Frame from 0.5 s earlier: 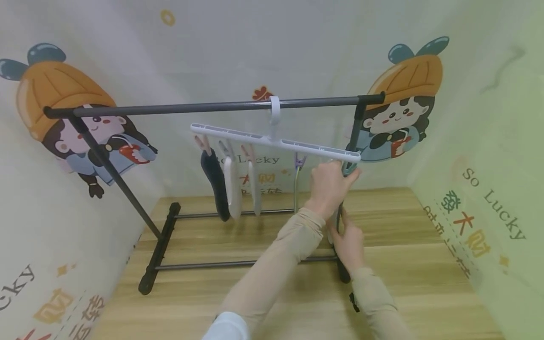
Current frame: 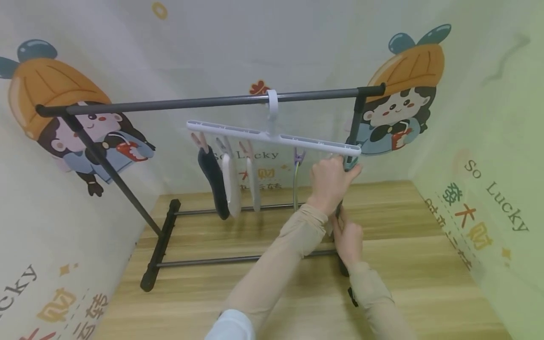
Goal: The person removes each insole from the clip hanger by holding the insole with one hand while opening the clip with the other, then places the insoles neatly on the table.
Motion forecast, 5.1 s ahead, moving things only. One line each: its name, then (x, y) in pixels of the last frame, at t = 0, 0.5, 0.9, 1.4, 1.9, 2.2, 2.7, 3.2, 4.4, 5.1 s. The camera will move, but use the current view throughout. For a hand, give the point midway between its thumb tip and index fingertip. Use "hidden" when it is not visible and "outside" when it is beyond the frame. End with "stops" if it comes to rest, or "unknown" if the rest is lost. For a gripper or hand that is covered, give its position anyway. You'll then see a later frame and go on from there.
gray insole with dark edging: (332, 224) (338, 220) (341, 216) (349, 221) (376, 237) (388, 244) (389, 251) (385, 259) (374, 263) (380, 271)
left hand: (341, 169) (341, 170) (339, 168) (337, 166) (337, 169) (340, 171) (341, 166) (333, 166) (297, 184) (312, 170)
right hand: (324, 207) (329, 209) (332, 212) (343, 222) (367, 241) (381, 244) (383, 247) (378, 251) (365, 245) (326, 219)

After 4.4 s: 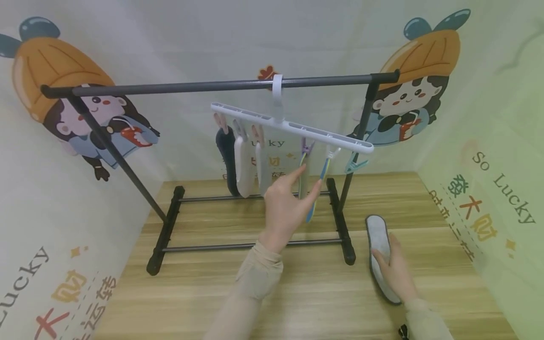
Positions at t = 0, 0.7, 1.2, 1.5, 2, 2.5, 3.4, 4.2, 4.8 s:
gray insole with dark edging: (380, 253) (392, 264) stops
blue insole: (315, 196) (315, 196) hidden hidden hidden (334, 194) (347, 215) (395, 238) (387, 256)
left hand: (305, 174) (320, 160) (328, 156) (331, 154) (331, 151) (326, 156) (329, 151) (322, 161) (307, 182)
right hand: (368, 236) (331, 209) (318, 193) (319, 189) (319, 187) (322, 192) (337, 224) (383, 227) (378, 240)

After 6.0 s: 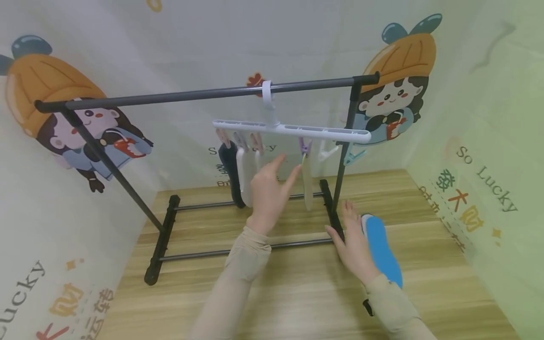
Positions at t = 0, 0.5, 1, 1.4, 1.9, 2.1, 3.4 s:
blue insole with yellowish backing: (307, 182) (307, 182) (307, 182) (307, 183) (306, 183) (307, 182) (311, 193)
left hand: (286, 161) (290, 154) (298, 145) (304, 148) stops
right hand: (325, 211) (304, 195) (299, 186) (299, 181) (300, 177) (298, 180) (305, 201)

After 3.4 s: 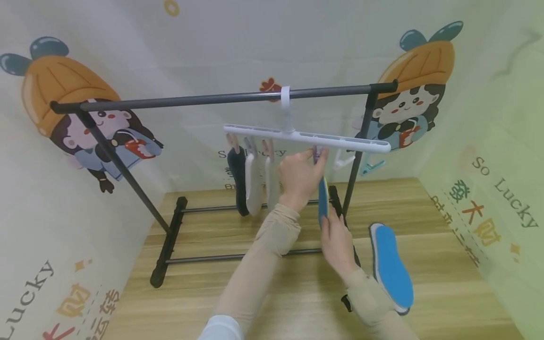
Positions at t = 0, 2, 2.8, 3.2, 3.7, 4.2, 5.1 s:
blue insole with yellowish backing: (323, 201) (378, 253) (358, 250) stops
white hanger with colored clips: (292, 137) (296, 138) (298, 138) (298, 136) (303, 137) (302, 138) (303, 133)
left hand: (314, 155) (265, 172) (270, 150) (276, 148) (278, 152) stops
right hand: (315, 207) (366, 225) (294, 195) (287, 190) (280, 188) (277, 184) (283, 190)

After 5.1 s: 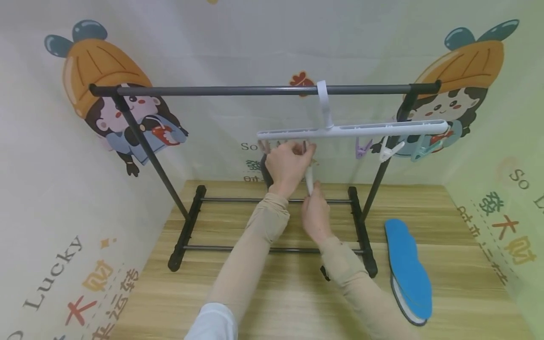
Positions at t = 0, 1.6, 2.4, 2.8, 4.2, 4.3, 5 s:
white insole: (309, 179) (411, 246) (407, 256) (406, 261) (408, 265) stops
left hand: (300, 150) (299, 154) (296, 159) (292, 158) (271, 150) (273, 151) (278, 149)
right hand: (304, 187) (399, 224) unknown

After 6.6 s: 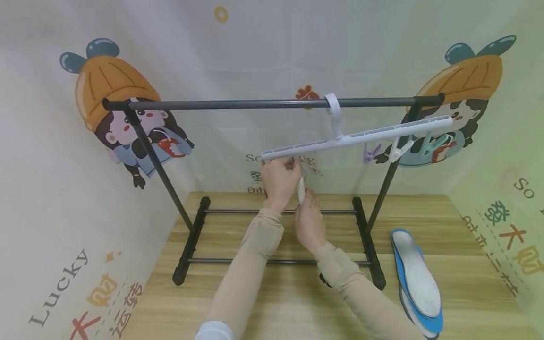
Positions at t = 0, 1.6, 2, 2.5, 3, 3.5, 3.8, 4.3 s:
white insole: (301, 191) (389, 245) (427, 262) (424, 267) (422, 272) stops
left hand: (290, 164) (287, 163) (292, 177) (293, 195) (289, 193) (278, 183) (270, 169) (268, 158)
right hand: (296, 194) (382, 229) (414, 238) unknown

